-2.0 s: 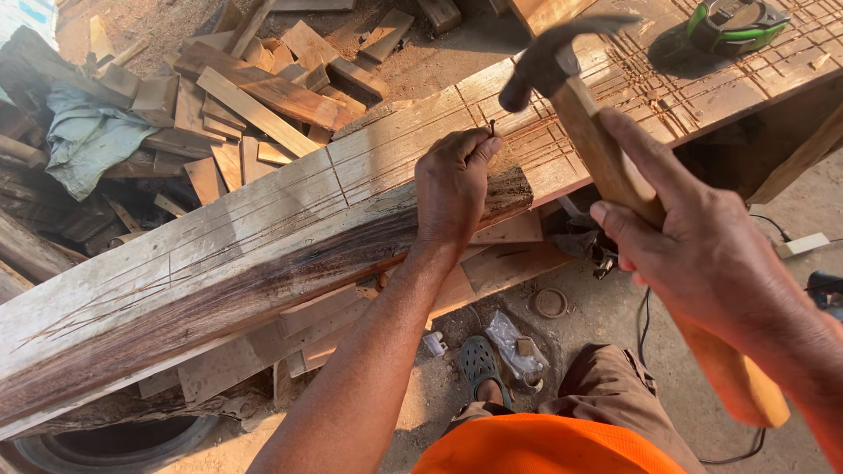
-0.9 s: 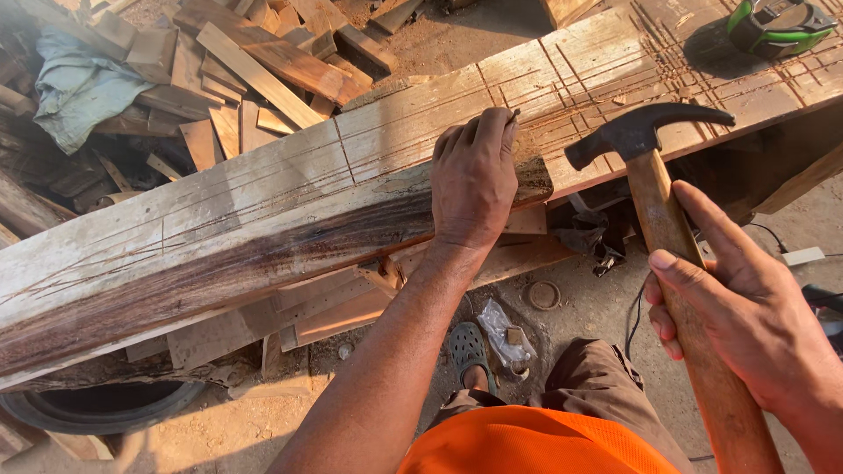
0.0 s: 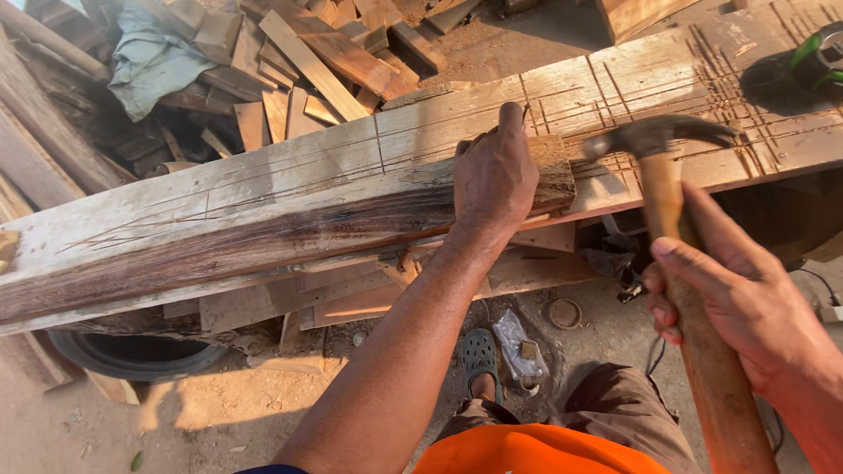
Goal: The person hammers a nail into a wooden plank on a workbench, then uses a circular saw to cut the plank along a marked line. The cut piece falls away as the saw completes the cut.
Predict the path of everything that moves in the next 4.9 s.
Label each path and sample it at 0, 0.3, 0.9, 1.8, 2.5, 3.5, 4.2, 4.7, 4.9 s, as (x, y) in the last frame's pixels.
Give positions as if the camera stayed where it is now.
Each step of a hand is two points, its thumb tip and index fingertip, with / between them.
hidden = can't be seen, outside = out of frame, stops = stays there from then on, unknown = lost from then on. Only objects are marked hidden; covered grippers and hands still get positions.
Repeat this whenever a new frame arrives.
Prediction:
wooden-handled claw hammer: (685, 276) (688, 267) (682, 267) (663, 285) (678, 299) (663, 305) (668, 292) stops
metal nail: (526, 111) (528, 114) (531, 112) hidden (495, 112) (514, 122) (506, 108) (510, 106) (512, 103)
left hand: (522, 130)/(516, 125) (524, 131)/(520, 127) (528, 130)/(524, 126) (530, 129)/(528, 128) (502, 125)/(496, 132) (515, 122)/(513, 130) (511, 120)/(503, 115) (516, 115)/(511, 118) (515, 114)/(512, 119)
right hand: (660, 253)/(691, 197) (670, 249)/(693, 193) (656, 254)/(689, 195) (637, 266)/(670, 209) (658, 283)/(690, 224) (639, 288)/(665, 221) (640, 284)/(675, 219) stops

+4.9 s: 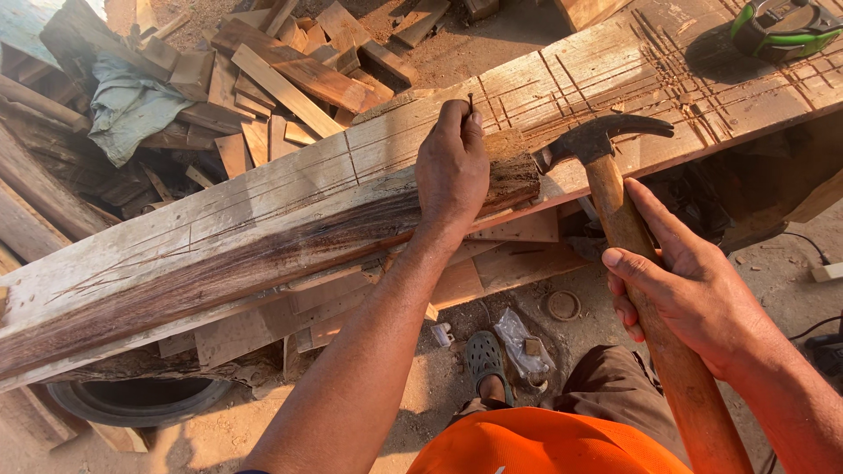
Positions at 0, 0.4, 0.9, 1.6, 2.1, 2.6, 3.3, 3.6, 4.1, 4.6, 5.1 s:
wooden-handled claw hammer: (639, 263) (642, 265) (653, 203) (340, 183) (414, 200) (450, 232) (345, 116) (324, 146) (434, 106) (396, 190) (390, 201)
metal nail: (470, 103) (395, 143) (302, 192) (294, 178) (300, 180) (305, 188) stops
left hand: (475, 113)/(474, 118) (387, 142)/(393, 142) (303, 188)/(302, 187) (306, 185)/(304, 185) (309, 186)/(308, 190) (280, 195)/(282, 196) (274, 195)/(271, 201) stops
right hand: (611, 256)/(638, 192) (614, 257)/(641, 192) (621, 221)/(655, 128) (312, 201)/(264, 101) (398, 229)/(390, 149) (436, 261)/(420, 182) (330, 152)/(342, 35) (340, 203)/(296, 109) (378, 178)/(394, 89) (343, 136)/(367, 146) (336, 146)/(309, 34)

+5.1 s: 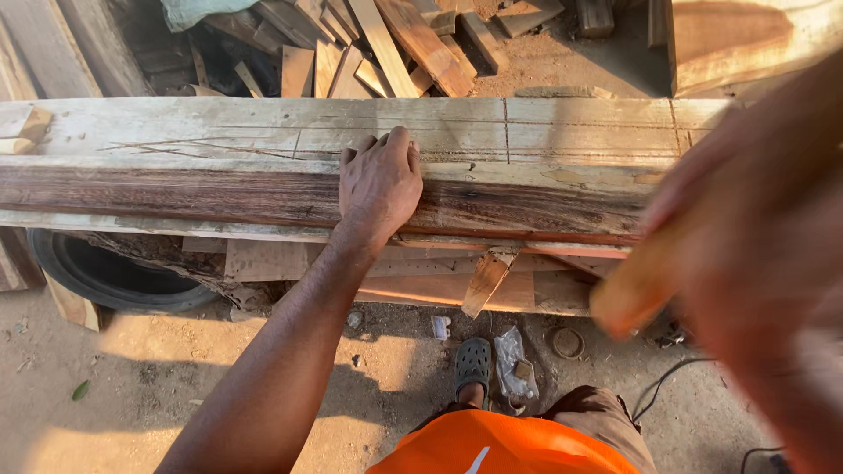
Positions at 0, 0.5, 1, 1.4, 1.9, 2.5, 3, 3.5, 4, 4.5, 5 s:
wooden-handled claw hammer: (685, 244) (683, 244) (776, 171) (636, 217) (751, 275) (734, 319) outside hidden hidden hidden hidden
left hand: (413, 148)/(403, 155) (413, 149)/(403, 155) (413, 148)/(403, 153) (416, 147)/(407, 153) (456, 249)/(437, 154) (459, 256)/(440, 158) (668, 263)/(636, 155) (714, 265)/(689, 167) (574, 437)/(541, 407) outside outside
right hand: (638, 160)/(700, 36) (633, 145)/(707, 32) (764, 21)/outside (609, 251)/(642, 157) (715, 309)/(785, 254) (703, 376)/(721, 366) outside outside outside outside outside

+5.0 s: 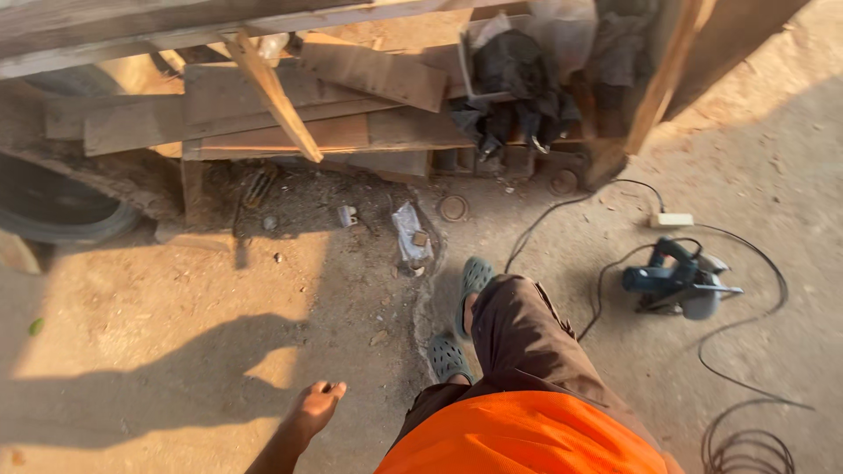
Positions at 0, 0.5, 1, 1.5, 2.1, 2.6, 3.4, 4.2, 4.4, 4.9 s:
blue corded circular saw: (678, 280) (678, 280) (678, 280) (678, 280) (652, 282) (695, 280) outside outside outside outside
left hand: (351, 377)/(337, 381) (406, 363)/(401, 368) (568, 440)/(538, 438) (594, 464)/(568, 471) (575, 462)/(549, 467) (586, 465)/(573, 468) outside (638, 133)/(619, 147) (524, 16)/(517, 114) (627, 152)/(637, 91)
right hand: (624, 415)/(628, 419) (698, 395)/(696, 398) (774, 293)/(759, 299) (665, 225)/(663, 228) (617, 270)/(625, 273) (696, 266)/(688, 257) outside outside outside outside

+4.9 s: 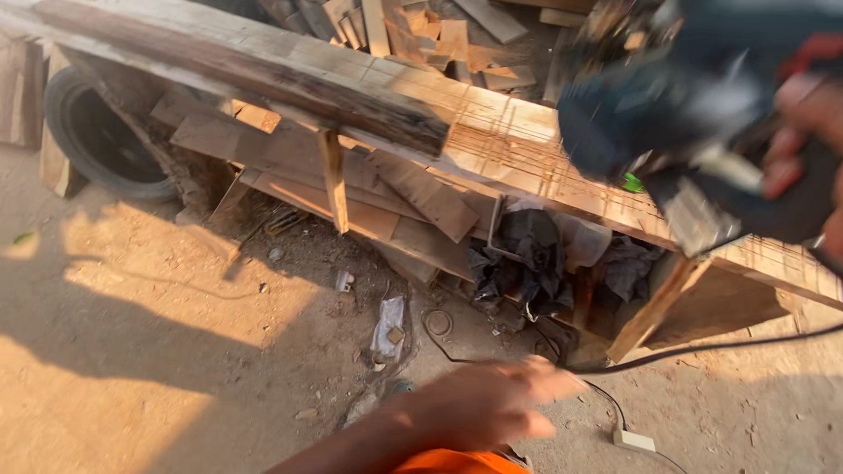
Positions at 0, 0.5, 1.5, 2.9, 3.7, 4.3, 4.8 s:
blue corded circular saw: (711, 112) (603, 128) (459, 150) (450, 147) (439, 167) (441, 166) (448, 160)
left hand: (554, 436)/(584, 384) (370, 284)/(364, 266) (385, 86)/(376, 103) (402, 89)/(382, 93) (395, 95)/(375, 118) (456, 43)/(448, 42) (553, 118)/(533, 131)
right hand: (772, 88)/(769, 102) outside (497, 148)/(490, 132) (477, 162)/(464, 149) (473, 169)/(462, 149) (479, 185)/(461, 161) (470, 199)/(457, 165)

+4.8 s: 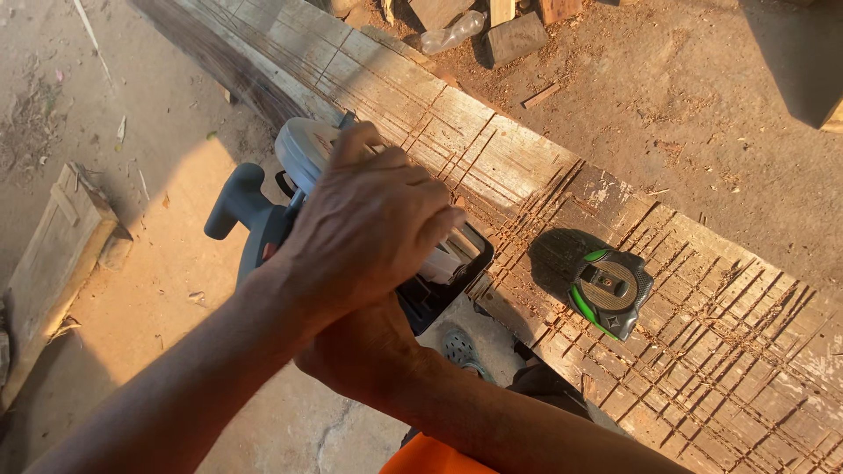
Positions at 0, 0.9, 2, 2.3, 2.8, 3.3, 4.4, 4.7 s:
blue corded circular saw: (349, 224) (392, 244) (388, 241) (388, 247) (389, 247) (391, 248) (389, 248) (370, 229)
left hand: (457, 219)/(428, 230) (376, 166)/(384, 168) (359, 161)/(374, 168) (357, 171)/(366, 182) (360, 172)/(367, 184) (366, 173)/(372, 185) (380, 187)/(386, 182) (262, 177)/(251, 160)
right hand: (287, 329)/(291, 275) (327, 346)/(326, 285) (320, 355)/(319, 284) (320, 357)/(321, 291) (321, 353)/(321, 291) (326, 352)/(322, 293) (321, 352)/(322, 292) (304, 329)/(316, 275)

